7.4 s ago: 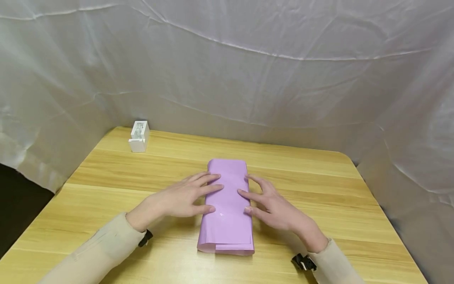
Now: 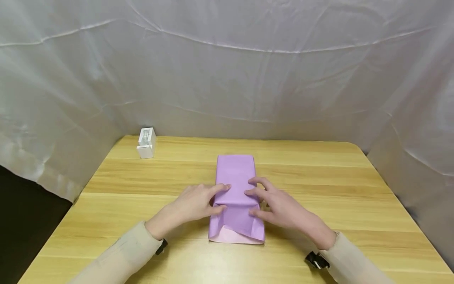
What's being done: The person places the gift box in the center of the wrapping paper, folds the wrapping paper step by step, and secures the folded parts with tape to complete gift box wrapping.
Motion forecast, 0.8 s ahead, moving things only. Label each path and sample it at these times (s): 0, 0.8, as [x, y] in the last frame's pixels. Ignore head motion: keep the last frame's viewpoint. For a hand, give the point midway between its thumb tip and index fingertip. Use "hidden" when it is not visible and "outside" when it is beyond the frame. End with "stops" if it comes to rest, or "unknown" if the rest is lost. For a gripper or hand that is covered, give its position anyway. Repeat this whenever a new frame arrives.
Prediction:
right hand: [249, 203] [248, 193]

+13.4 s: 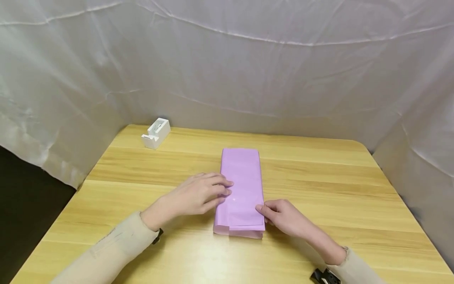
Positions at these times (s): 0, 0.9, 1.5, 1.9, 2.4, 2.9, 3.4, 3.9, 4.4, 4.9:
right hand: [264, 216] [251, 201] [250, 197] stops

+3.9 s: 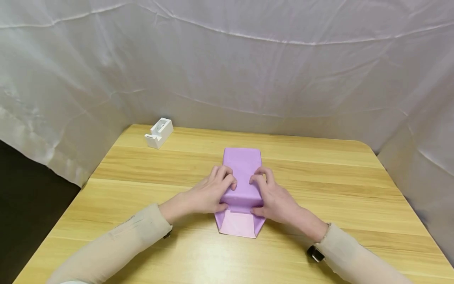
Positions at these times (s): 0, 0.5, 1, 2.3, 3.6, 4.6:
left hand: [231, 198] [231, 198] [237, 198] [247, 192] stops
right hand: [253, 196] [256, 196] [254, 197] [266, 206] [266, 227] [267, 208]

